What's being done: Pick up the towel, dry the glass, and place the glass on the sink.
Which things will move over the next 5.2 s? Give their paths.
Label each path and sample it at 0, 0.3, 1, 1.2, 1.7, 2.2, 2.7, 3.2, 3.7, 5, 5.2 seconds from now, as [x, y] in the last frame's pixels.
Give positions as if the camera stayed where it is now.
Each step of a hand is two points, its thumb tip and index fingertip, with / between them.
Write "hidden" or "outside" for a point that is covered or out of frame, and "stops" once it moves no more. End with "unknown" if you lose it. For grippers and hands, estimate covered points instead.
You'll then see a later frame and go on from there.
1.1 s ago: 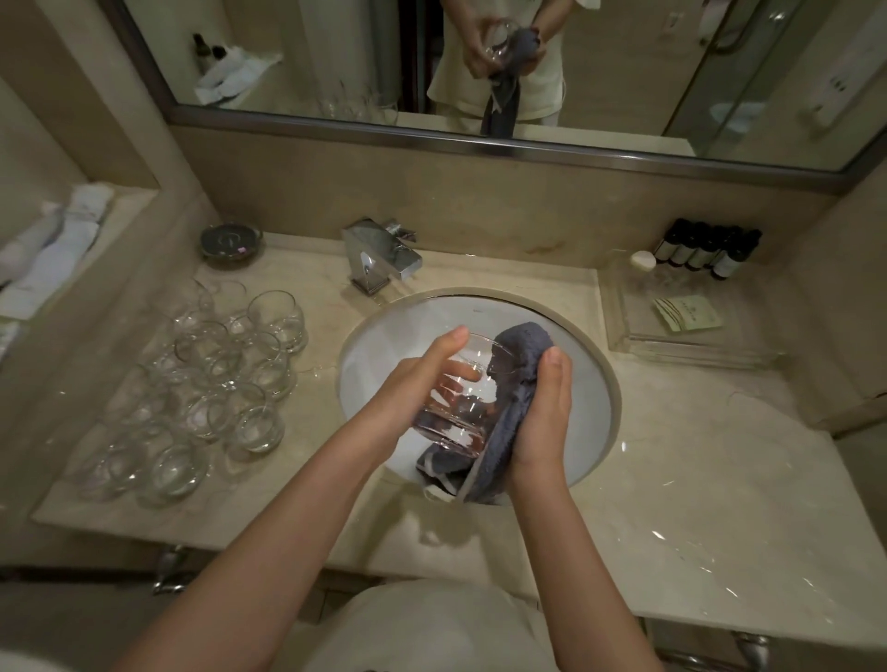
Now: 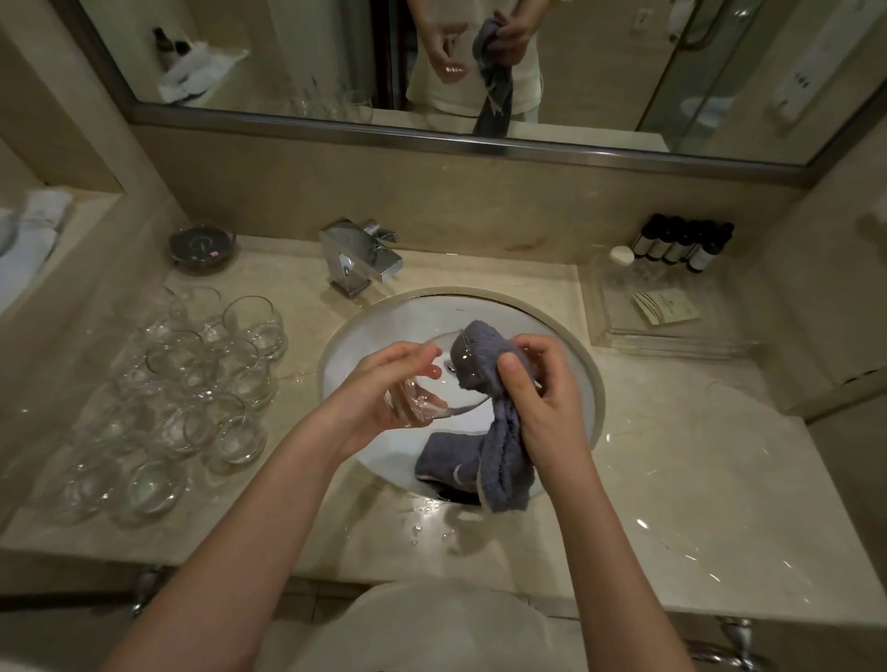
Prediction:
clear drinking glass: [441, 381] [431, 372] [434, 393] [436, 385] [432, 379] [428, 384] [414, 387] [404, 384] [404, 385] [255, 450] [199, 446]
blue-grey towel: [492, 427] [469, 445] [450, 477] [443, 471] [437, 466] [435, 468] [429, 469] [418, 470] [428, 470] [360, 496] [359, 471]
left hand: [448, 347]/[447, 356] [438, 315]/[423, 338] [440, 327]/[440, 341] [449, 319]/[429, 357] [453, 319]/[430, 351] [466, 326]/[436, 347] [447, 326]/[413, 341] [440, 320]/[408, 353] [449, 311]/[433, 342] [291, 462]/[322, 433] [244, 464]/[288, 409]
right hand: [498, 355]/[501, 349] [470, 357]/[446, 362] [420, 427]/[406, 398] [411, 419]/[406, 384] [413, 414]/[405, 377] [409, 401]/[400, 377] [407, 400]/[387, 378] [404, 405]/[385, 375] [423, 421]/[395, 392] [307, 420]/[287, 422] [347, 398]/[316, 423]

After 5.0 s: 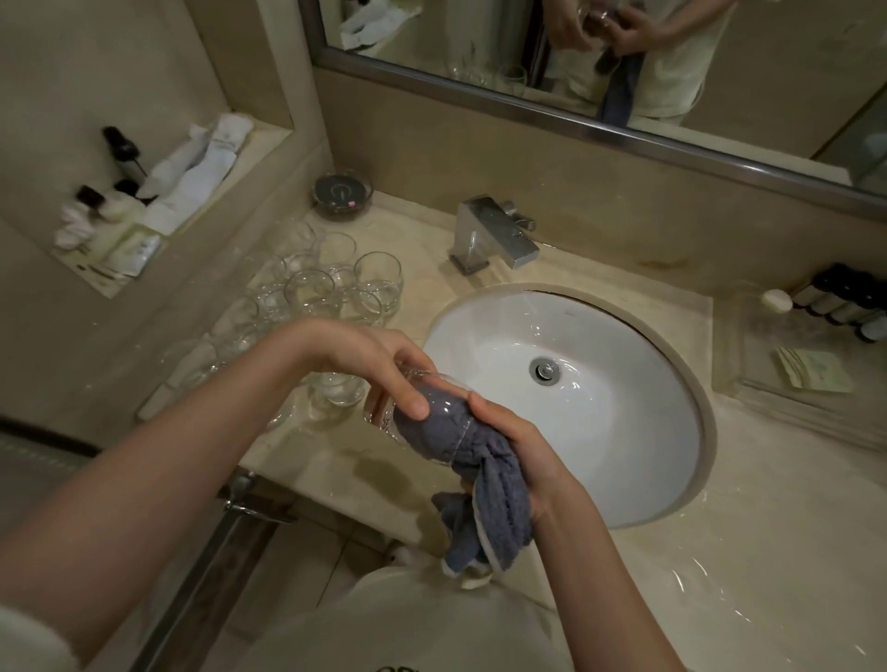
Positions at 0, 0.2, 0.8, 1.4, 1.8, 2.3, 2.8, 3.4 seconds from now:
clear drinking glass: [419, 413] [373, 394] [279, 400] [291, 413] [293, 416] [308, 418] [330, 422] hidden
blue-grey towel: [481, 482] [479, 455] [448, 438] [444, 437] [445, 431] [507, 386] [662, 410] [822, 460]
left hand: [427, 430]/[440, 405] [385, 417]/[415, 373] [331, 441]/[293, 363] [332, 457]/[292, 381] [331, 458]/[291, 380] [388, 369]/[387, 366] [573, 406]/[579, 434] [775, 340]/[801, 382]
right hand: [450, 394]/[420, 388] [477, 379]/[451, 397] [454, 372]/[433, 393] [457, 372]/[435, 393] [464, 365]/[445, 390] [544, 311]/[521, 296] [774, 311]/[727, 278] outside

